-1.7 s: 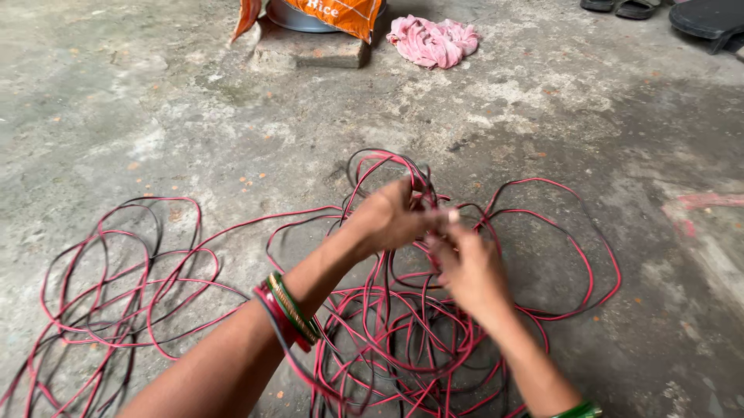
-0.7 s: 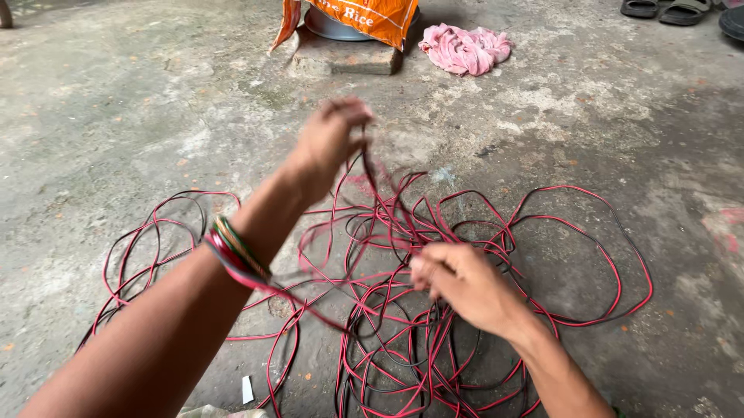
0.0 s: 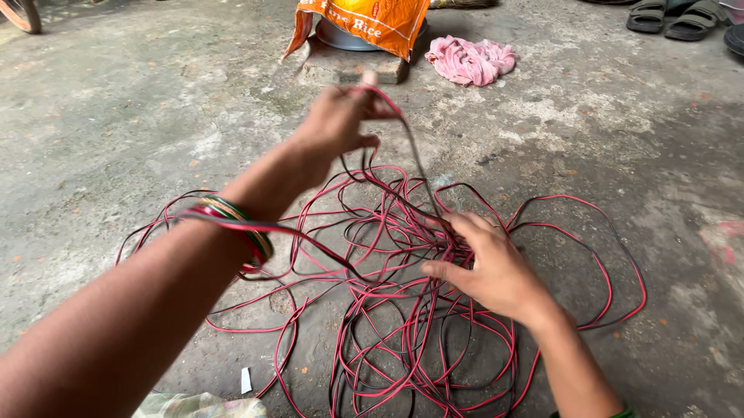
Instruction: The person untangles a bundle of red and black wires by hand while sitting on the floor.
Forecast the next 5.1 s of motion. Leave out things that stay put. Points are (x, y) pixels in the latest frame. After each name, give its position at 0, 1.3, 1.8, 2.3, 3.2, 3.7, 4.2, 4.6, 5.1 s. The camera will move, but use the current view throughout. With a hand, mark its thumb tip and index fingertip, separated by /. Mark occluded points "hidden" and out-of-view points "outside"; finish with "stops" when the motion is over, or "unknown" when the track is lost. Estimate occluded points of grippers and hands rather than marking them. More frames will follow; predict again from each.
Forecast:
tangled red and black wires: (393, 279) (369, 276) (365, 274) (360, 271) (348, 278) (352, 279) (354, 275) (350, 280) (353, 284)
left hand: (374, 88)/(384, 111) (347, 221)/(343, 163) (329, 224)/(339, 213) (297, 136)/(265, 122) (368, 180)/(352, 145) (352, 193)/(353, 195) (342, 162)/(338, 175) (320, 184)/(339, 186) (357, 165)/(374, 161)
right hand: (433, 258)/(437, 217) (377, 170)/(371, 172) (361, 210)/(353, 149) (354, 171)/(370, 175) (392, 202)/(393, 162) (463, 136)/(480, 102) (420, 150)/(416, 164) (387, 151)/(378, 182) (384, 188)/(369, 186)

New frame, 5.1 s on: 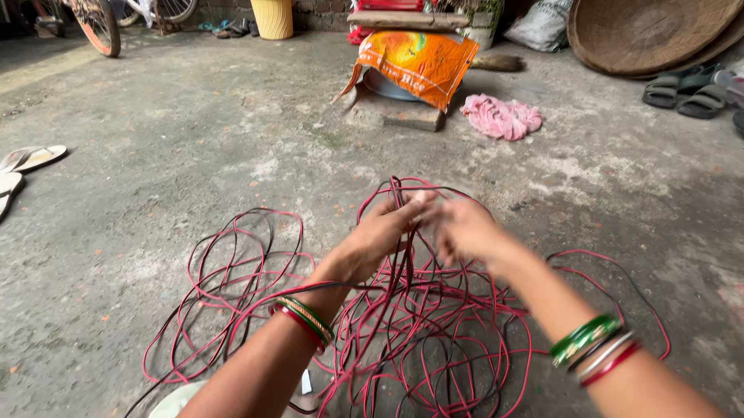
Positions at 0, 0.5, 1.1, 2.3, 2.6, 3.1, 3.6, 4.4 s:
tangled red and black wires: (405, 304) (407, 301) (414, 289) (405, 306) (408, 304) (412, 305) (413, 304) (411, 292)
left hand: (421, 203)/(432, 201) (419, 221)/(420, 234) (420, 252)/(417, 248) (428, 247)/(418, 234) (407, 272)/(397, 258) (455, 190)/(459, 207) (434, 192)/(447, 210) (424, 154)/(453, 164)
right hand: (438, 224)/(424, 221) (435, 237)/(426, 197) (466, 176)/(478, 150) (455, 180)/(460, 179) (522, 152)/(522, 147) (452, 236)/(456, 165) (473, 190)/(473, 184) (444, 274)/(453, 233)

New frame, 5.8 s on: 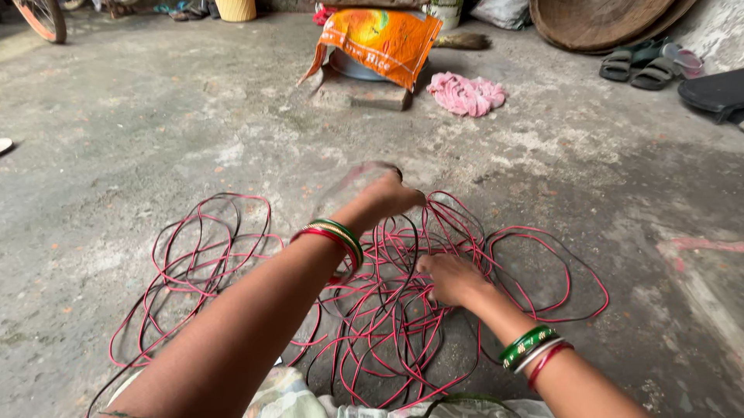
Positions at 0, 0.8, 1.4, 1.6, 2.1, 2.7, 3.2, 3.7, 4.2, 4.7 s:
tangled red and black wires: (384, 284) (378, 282) (413, 249) (429, 238) (417, 246) (420, 255) (404, 257) (401, 262) (378, 270) (408, 257)
left hand: (421, 200)/(398, 197) (405, 303)/(408, 252) (445, 217)/(406, 171) (407, 265)/(417, 224) (443, 138)/(440, 125) (419, 157)/(390, 158) (408, 118)/(386, 130) (407, 108)/(397, 115) (414, 93)/(401, 89) (413, 204)/(393, 185)
right hand: (429, 292)/(425, 270) (435, 290)/(432, 266) (474, 120)/(484, 117) (491, 78)/(496, 81) (441, 139)/(445, 149) (485, 104)/(480, 119) (492, 121)/(492, 130) (496, 157)/(481, 126) (404, 251)/(408, 236) (425, 113)/(428, 95)

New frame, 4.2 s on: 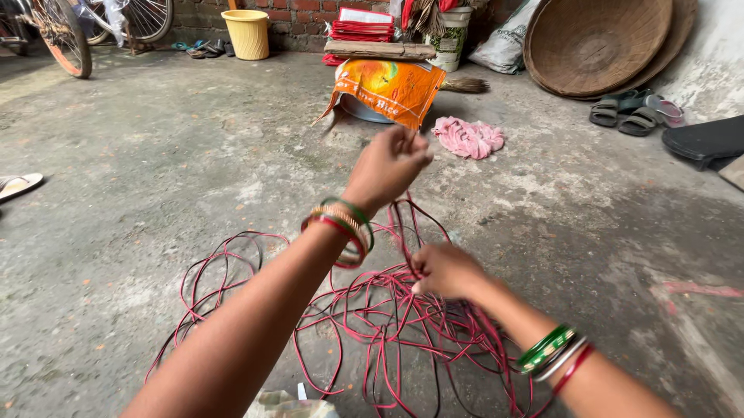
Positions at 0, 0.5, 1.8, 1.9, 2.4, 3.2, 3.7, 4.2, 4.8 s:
tangled red and black wires: (395, 313) (424, 302) (413, 311) (409, 313) (412, 323) (404, 324) (416, 319) (430, 327) (433, 328)
left hand: (433, 152)/(420, 148) (427, 249)/(407, 229) (382, 209)/(404, 212) (389, 206)/(409, 205) (425, 269)/(425, 244) (400, 216)/(378, 196) (424, 275)/(415, 273) (476, 212)/(474, 209) (430, 276)/(425, 249)
right hand: (417, 294)/(420, 278) (442, 170)/(444, 153) (447, 236)/(451, 236) (436, 240)/(441, 241) (412, 222)/(407, 211) (450, 298)/(441, 299) (514, 148)/(501, 145) (507, 241)/(483, 182) (520, 205)/(513, 209)

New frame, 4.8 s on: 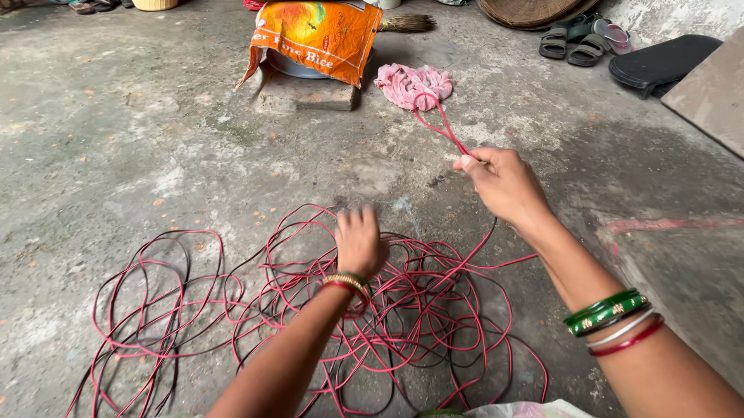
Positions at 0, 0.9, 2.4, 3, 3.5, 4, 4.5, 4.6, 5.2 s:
tangled red and black wires: (384, 300) (371, 284) (361, 286) (367, 288) (363, 294) (367, 290) (373, 295) (372, 293) (383, 292)
left hand: (379, 242)/(371, 213) (388, 152)/(392, 164) (294, 78)/(306, 82) (399, 168)/(411, 169) (427, 179)/(442, 194) (417, 122)/(424, 129) (405, 138)/(411, 136) (406, 149)/(412, 150) (433, 251)/(416, 196)
right hand: (463, 159)/(456, 163) (467, 210)/(465, 203) (452, 175)/(457, 195) (462, 153)/(466, 174) (446, 135)/(431, 150) (467, 168)/(456, 194) (447, 206)/(441, 207) (449, 198)/(441, 188) (451, 142)/(430, 136)

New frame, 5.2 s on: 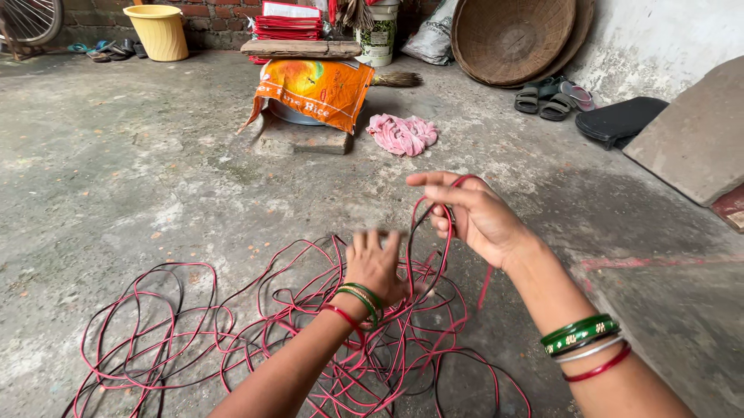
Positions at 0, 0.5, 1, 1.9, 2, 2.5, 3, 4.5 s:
tangled red and black wires: (370, 327) (357, 320) (354, 327) (366, 327) (364, 325) (357, 338) (349, 348) (362, 337)
left hand: (418, 290)/(402, 238) (369, 205)/(363, 212) (409, 196)/(404, 166) (393, 232)/(397, 240) (402, 210)/(407, 221) (430, 237)/(435, 227) (359, 230)/(356, 222) (402, 277)/(391, 277)
right hand: (429, 190)/(412, 185) (508, 215)/(501, 192) (426, 198)/(424, 213) (461, 203)/(445, 209) (447, 220)/(433, 222) (414, 228)/(407, 223) (457, 234)/(452, 240) (433, 280)/(431, 268)

